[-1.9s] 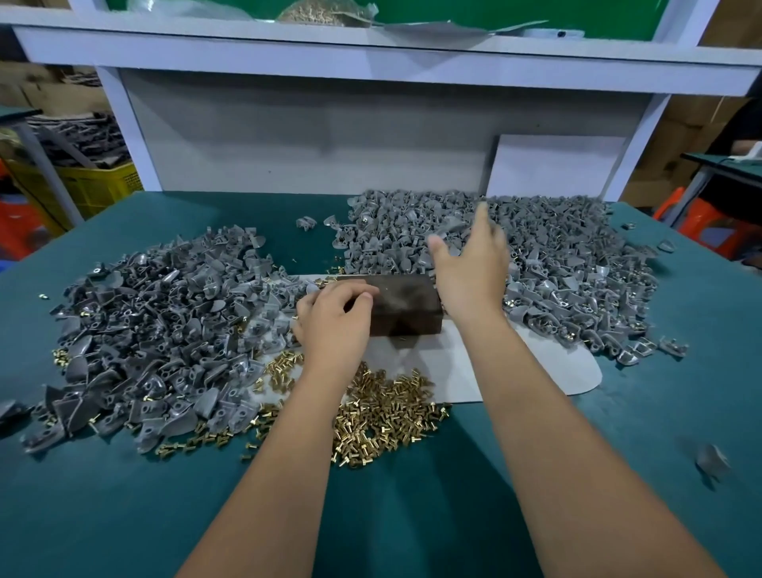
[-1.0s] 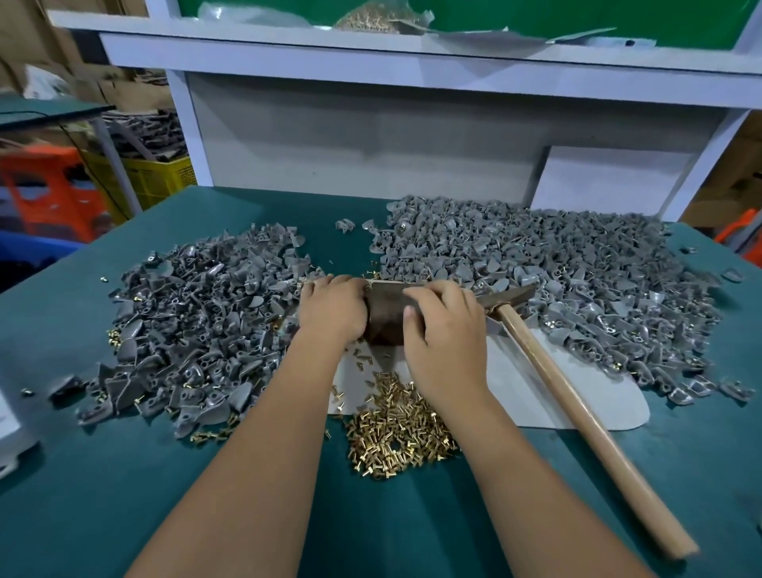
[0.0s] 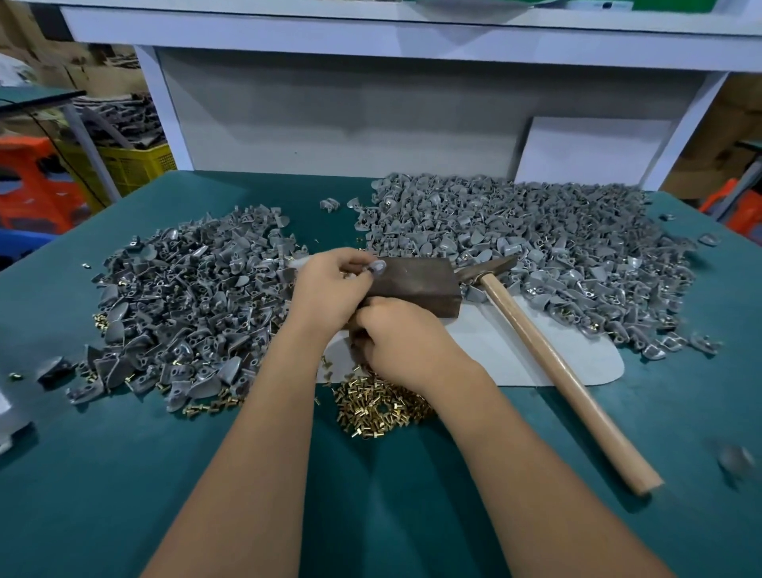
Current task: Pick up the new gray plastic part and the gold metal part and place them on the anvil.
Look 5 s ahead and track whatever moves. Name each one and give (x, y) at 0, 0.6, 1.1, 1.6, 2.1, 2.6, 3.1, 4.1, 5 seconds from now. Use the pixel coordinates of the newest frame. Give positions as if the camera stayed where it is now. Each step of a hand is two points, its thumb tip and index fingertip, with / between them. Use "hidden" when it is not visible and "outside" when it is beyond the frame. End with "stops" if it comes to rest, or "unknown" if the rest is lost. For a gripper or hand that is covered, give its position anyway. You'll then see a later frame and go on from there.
small gray plastic part: (377, 266) (371, 266) (369, 273) (394, 278) stops
small gold rivet: hidden hidden (378, 284) hidden hidden hidden hidden hidden (401, 276)
left hand: (373, 268)/(382, 263) (374, 268)/(356, 271) (366, 265)/(360, 254) (393, 265)/(386, 267) (386, 272)/(386, 269) (388, 271)/(392, 266) (390, 275)/(396, 270) stops
right hand: (363, 329)/(355, 327) (372, 338)/(363, 342) (386, 290)/(380, 293) (423, 274)/(419, 277) (393, 282)/(398, 280) (421, 274)/(416, 266) (417, 266)/(409, 261) (401, 269)/(398, 275) (401, 269)/(400, 272)

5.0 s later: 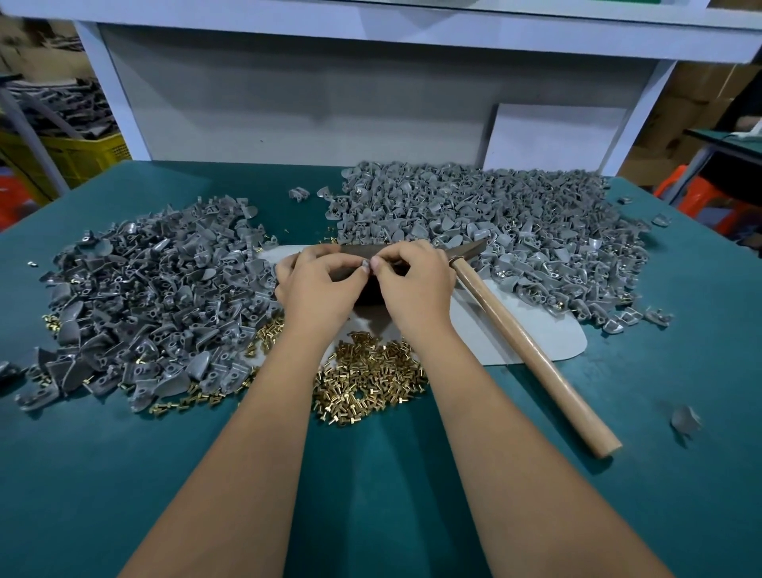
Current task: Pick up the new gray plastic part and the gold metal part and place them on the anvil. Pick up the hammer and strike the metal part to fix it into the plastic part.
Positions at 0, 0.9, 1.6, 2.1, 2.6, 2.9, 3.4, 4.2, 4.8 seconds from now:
wooden-handled hammer: (517, 336) (517, 336) (517, 336) (517, 336) (517, 326) (508, 274) (493, 281) (488, 281) (512, 301)
right hand: (373, 255)/(371, 259) (375, 258)/(372, 266) (388, 253)/(373, 254) (420, 253)/(408, 236) (478, 291)/(489, 299) (468, 242)/(463, 205) (436, 254)/(405, 210) (438, 253)/(396, 194) (490, 269)/(475, 246)

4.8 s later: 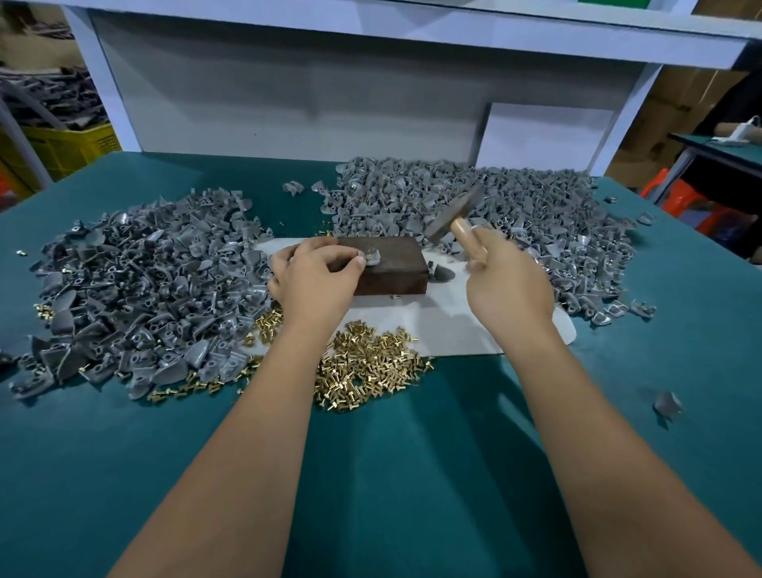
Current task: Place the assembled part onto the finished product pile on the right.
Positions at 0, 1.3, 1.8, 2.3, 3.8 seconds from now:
wooden-handled hammer: (506, 292) (515, 326) (515, 326) (515, 326) (498, 276)
right hand: (484, 262)/(470, 239) (370, 239)/(375, 239) (377, 232)/(382, 266) (372, 248)/(369, 256) (433, 230)/(420, 190)

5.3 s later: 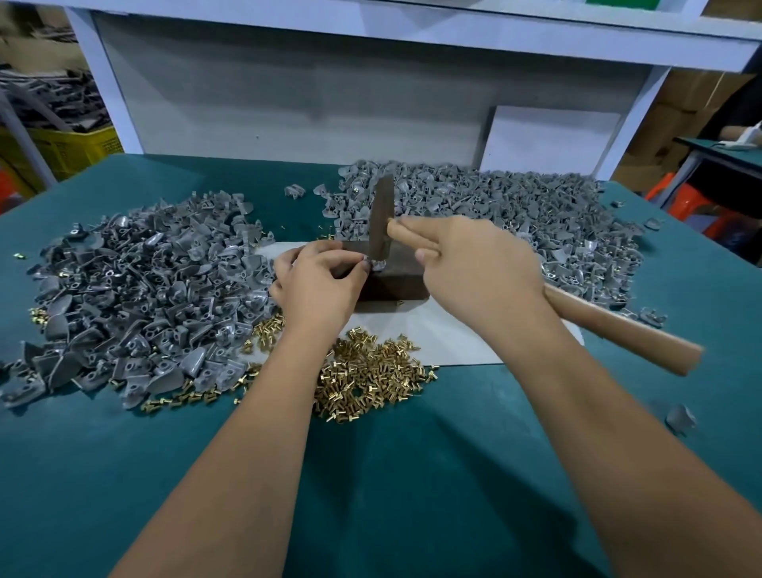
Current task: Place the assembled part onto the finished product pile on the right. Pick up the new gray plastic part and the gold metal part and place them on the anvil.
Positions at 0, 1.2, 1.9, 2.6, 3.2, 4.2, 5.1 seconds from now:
wooden-handled hammer: (500, 277) (504, 275) (513, 325) (515, 335) stops
left hand: (367, 255)/(369, 259) (370, 256)/(371, 261) (365, 255)/(377, 247) (369, 249)/(377, 246) (308, 180)/(328, 161) (271, 257)/(282, 221) (316, 265)/(348, 250)
right hand: (425, 244)/(396, 214) (443, 223)/(426, 186) (473, 283)/(474, 281) (376, 258)/(371, 250) (332, 301)/(322, 282) (331, 269)/(321, 262) (341, 293)/(336, 288)

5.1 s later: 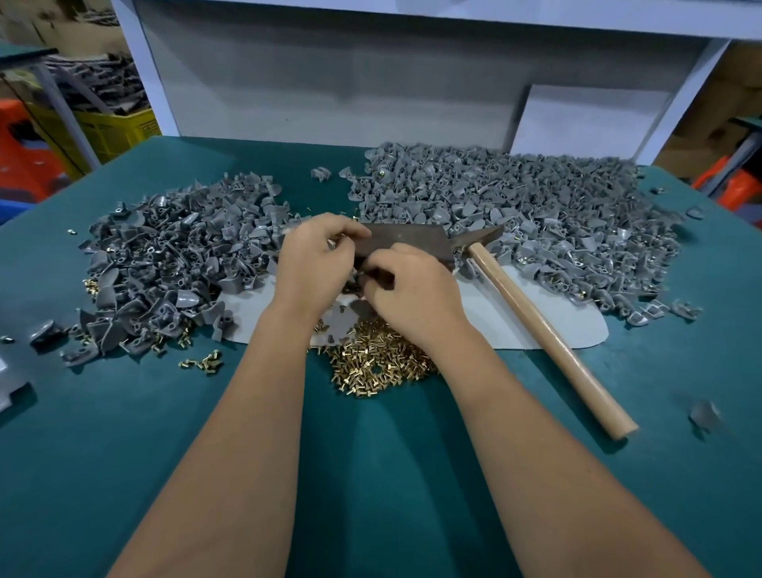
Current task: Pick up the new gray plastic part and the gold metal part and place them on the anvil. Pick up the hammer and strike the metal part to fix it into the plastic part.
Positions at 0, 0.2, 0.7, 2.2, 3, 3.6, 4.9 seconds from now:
small gray plastic part: (361, 279) (401, 236) (383, 242) (392, 242) (394, 243) stops
left hand: (341, 247)/(372, 233) (360, 242)/(383, 221) (372, 243)/(380, 230) (382, 235)/(384, 232) stops
right hand: (365, 275)/(360, 270) (410, 241)/(407, 246) (368, 290)/(384, 299) (395, 234)/(391, 232) (400, 233)/(391, 237) (399, 232)/(393, 233) (477, 233)/(476, 226)

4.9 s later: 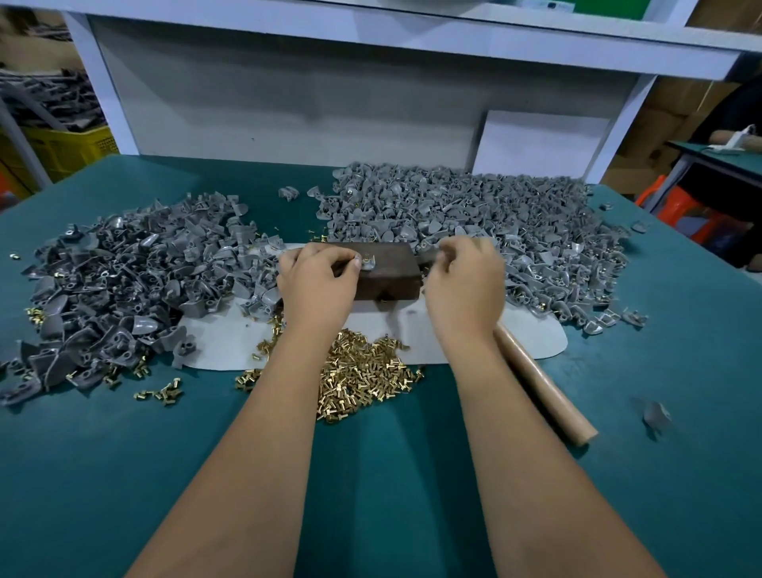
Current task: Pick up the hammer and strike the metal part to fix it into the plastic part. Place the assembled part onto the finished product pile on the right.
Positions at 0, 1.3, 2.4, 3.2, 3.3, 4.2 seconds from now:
wooden-handled hammer: (504, 338) (489, 275) (509, 320) (509, 337) stops
right hand: (442, 250)/(441, 243) (425, 243)/(403, 208) (482, 284)/(479, 284) (369, 253)/(364, 258) (370, 253)/(364, 259) (458, 273)/(481, 262)

